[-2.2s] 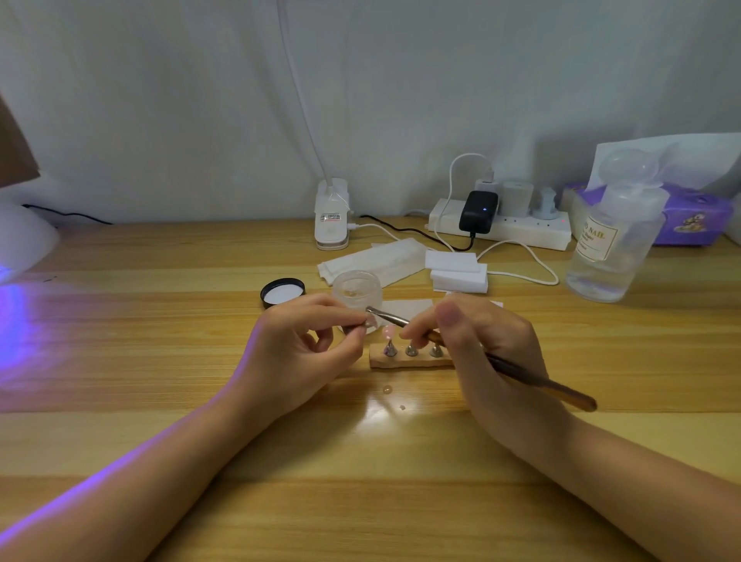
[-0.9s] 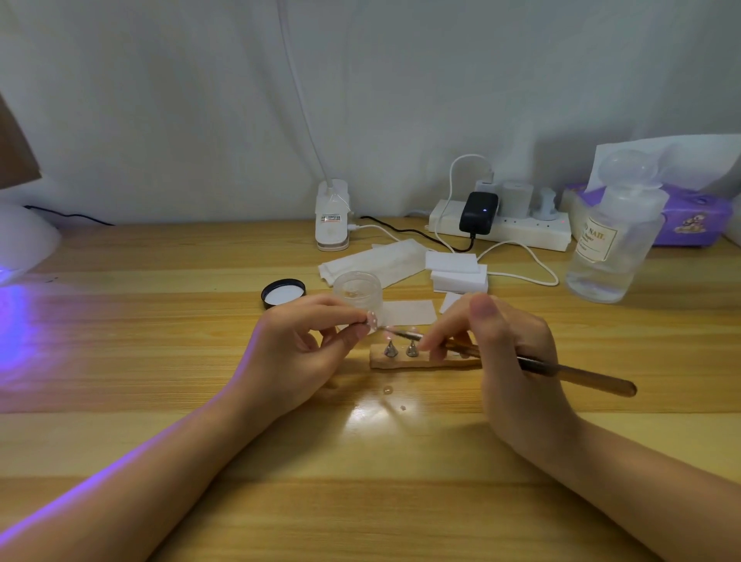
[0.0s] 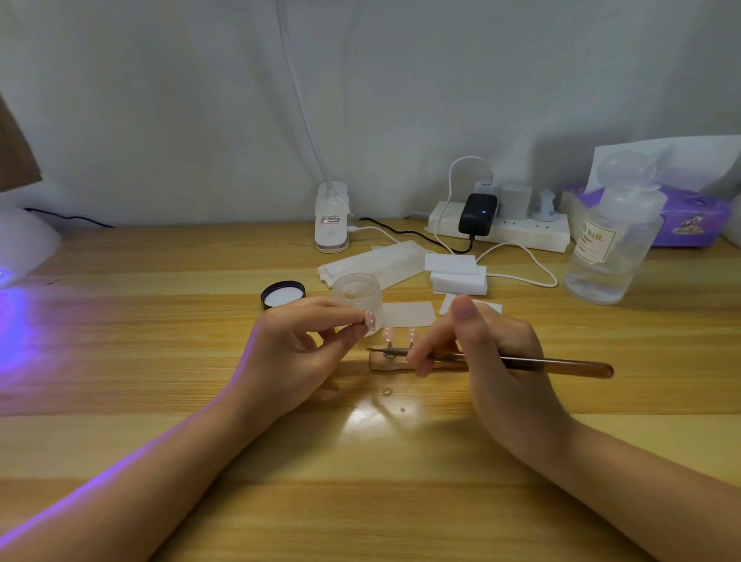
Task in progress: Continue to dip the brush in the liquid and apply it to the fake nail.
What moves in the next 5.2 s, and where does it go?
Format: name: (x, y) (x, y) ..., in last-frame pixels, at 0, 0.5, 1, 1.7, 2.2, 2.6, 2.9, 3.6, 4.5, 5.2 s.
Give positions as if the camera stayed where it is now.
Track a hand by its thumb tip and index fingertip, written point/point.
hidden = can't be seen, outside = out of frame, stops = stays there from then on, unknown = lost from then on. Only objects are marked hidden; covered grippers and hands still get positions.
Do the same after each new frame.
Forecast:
brown-handled nail brush: (492, 360) (490, 357) (487, 359) (488, 375) (495, 333) (464, 347) (497, 305) (525, 334) (549, 337) (573, 322)
pink fake nail on metal stand: (367, 321) (365, 325) (364, 325) (365, 326) (373, 319) (395, 333) (425, 290) (461, 342) stops
pink fake nail on metal stand: hidden hidden hidden hidden hidden hidden hidden (487, 335) (484, 345) (499, 320)
left hand: (370, 328)/(379, 309) (371, 329)/(373, 321) (372, 331)/(373, 322) (370, 330)/(373, 321) (382, 326)/(388, 304) (398, 346)/(404, 324) (400, 345)/(391, 305) (400, 366)/(395, 315) (391, 369)/(397, 325) (396, 370)/(400, 327)
right hand: (457, 298)/(410, 358) (453, 294)/(408, 331) (450, 294)/(411, 335) (438, 310)/(402, 361) (437, 288)/(422, 284) (388, 337)/(397, 305) (406, 297)/(428, 262) (451, 339)/(462, 310) (478, 347)/(480, 321) (495, 313)/(510, 292)

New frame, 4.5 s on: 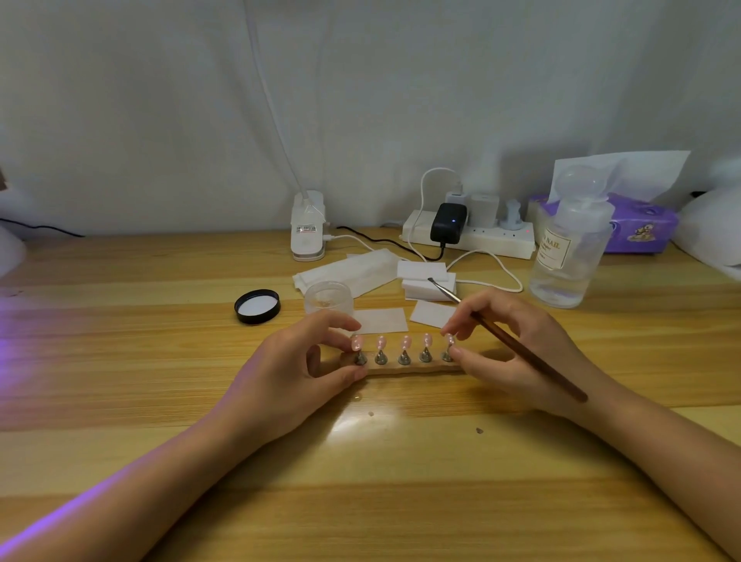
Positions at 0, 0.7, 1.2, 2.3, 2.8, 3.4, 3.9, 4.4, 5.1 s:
brown-handled nail brush: (507, 340) (528, 325) (474, 370) (405, 228) (344, 262) (381, 235) (423, 233) (486, 330) (455, 368)
pink fake nail on metal stand: (448, 349) (461, 325) (400, 362) (284, 288) (296, 295) (301, 298) (306, 302) (334, 326) (342, 337)
left hand: (361, 374)/(365, 331) (365, 375)/(367, 334) (384, 375)/(392, 344) (294, 299)/(296, 284) (307, 306)/(307, 294) (312, 309)/(311, 298) (317, 314)/(318, 302) (331, 334)/(342, 321) (341, 343)/(350, 328)
right hand: (443, 351)/(444, 326) (459, 318)/(471, 298) (399, 362)/(405, 336) (349, 219)/(365, 233) (292, 272)/(327, 275) (336, 226)/(360, 243) (387, 219)/(403, 238) (421, 284)/(405, 307) (417, 312)/(381, 341)

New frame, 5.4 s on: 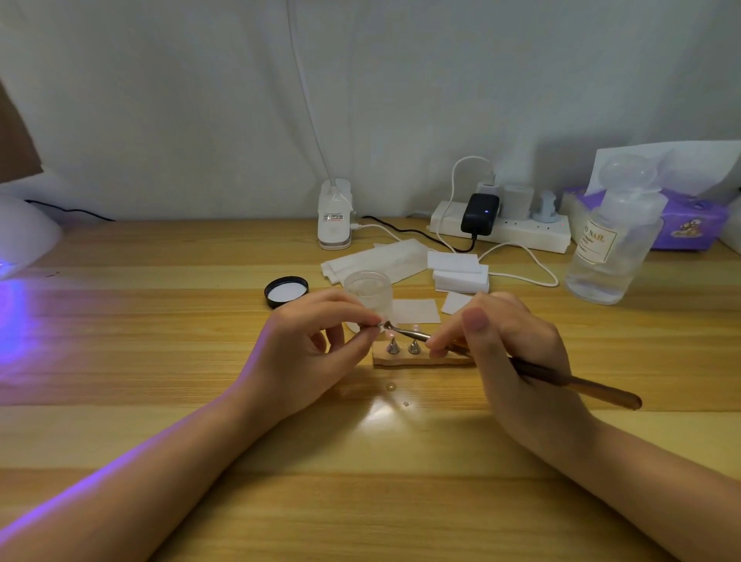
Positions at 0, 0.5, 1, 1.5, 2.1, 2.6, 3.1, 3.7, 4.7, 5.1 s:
brown-handled nail brush: (513, 365) (505, 359) (517, 361) (522, 360) (504, 368) (512, 368) (515, 369) (517, 369) (520, 371) (508, 388)
right hand: (478, 299)/(429, 341) (468, 303)/(422, 334) (489, 296)/(433, 335) (476, 298)/(436, 349) (469, 304)/(419, 334) (479, 303)/(426, 337) (481, 303)/(427, 340) (483, 300)/(429, 340) (485, 299)/(430, 345) (459, 313)/(417, 359)

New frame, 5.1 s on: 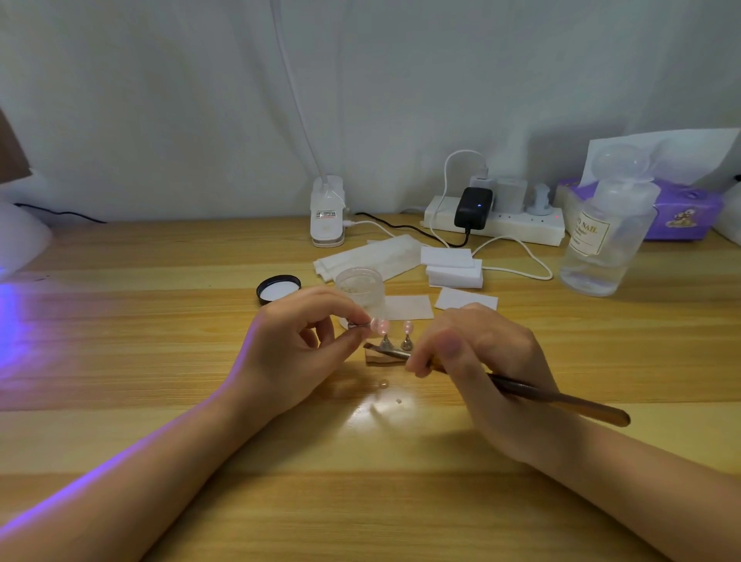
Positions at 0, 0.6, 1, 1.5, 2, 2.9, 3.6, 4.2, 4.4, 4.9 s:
brown-handled nail brush: (498, 382) (508, 366) (499, 367) (499, 364) (498, 364) (481, 336) (535, 314) (572, 245) (524, 199) (373, 232)
pink fake nail on metal stand: (368, 326) (370, 321) (371, 320) (371, 323) (373, 318) (419, 320) (478, 335) stops
left hand: (371, 329)/(373, 320) (367, 327)/(378, 310) (370, 329)/(381, 307) (371, 326)/(383, 307) (366, 324)/(377, 310) (405, 350)/(399, 318) (391, 357)/(386, 313) (389, 362)/(391, 333) (386, 359)/(391, 333) (383, 357)/(389, 332)
right hand: (447, 308)/(408, 356) (463, 295)/(419, 348) (453, 299)/(412, 339) (456, 299)/(412, 343) (433, 312)/(408, 331) (412, 326)/(423, 297) (470, 336)/(472, 303) (529, 220)/(487, 236) (464, 184)/(450, 198) (325, 245)/(357, 250)

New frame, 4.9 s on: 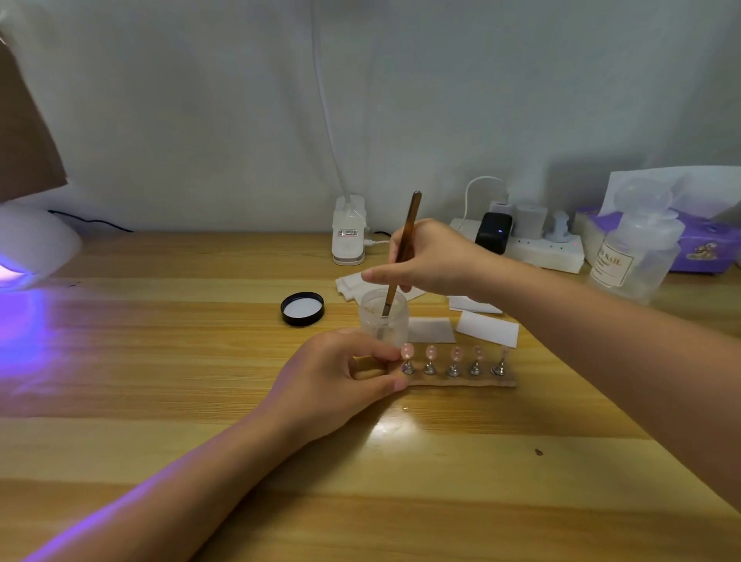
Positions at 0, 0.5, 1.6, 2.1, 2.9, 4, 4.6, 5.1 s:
brown-handled nail brush: (401, 257) (400, 260) (496, 243) (544, 416) (517, 420) (519, 421) (561, 430) (554, 412)
wooden nail display holder: (453, 377) (453, 377) (453, 377) (446, 372) (437, 376) (436, 375) (449, 371) (449, 371)
pink fake nail on metal stand: (500, 363) (500, 363) (500, 363) (501, 349) (499, 345) stops
right hand: (353, 268)/(385, 274) (359, 270)/(385, 274) (465, 221)/(473, 243) (487, 368)/(462, 373) (461, 379)/(447, 382) (466, 378)/(447, 384) (517, 363)/(469, 387) (523, 354)/(476, 374)

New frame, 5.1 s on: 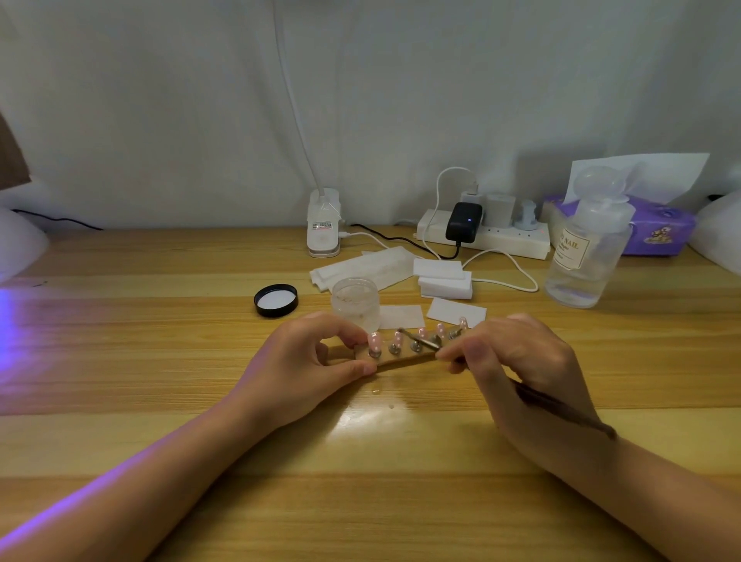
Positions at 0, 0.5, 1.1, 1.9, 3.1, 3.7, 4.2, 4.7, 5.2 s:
brown-handled nail brush: (506, 384) (500, 379) (534, 383) (532, 372) (540, 398) (554, 363) (563, 358) (566, 345) (582, 331)
right hand: (475, 329)/(439, 353) (468, 328)/(432, 352) (504, 317)/(451, 358) (503, 313)/(458, 355) (498, 323)/(466, 367) (525, 298)/(482, 347) (536, 298)/(492, 345) (542, 291)/(493, 335) (566, 277)/(506, 315)

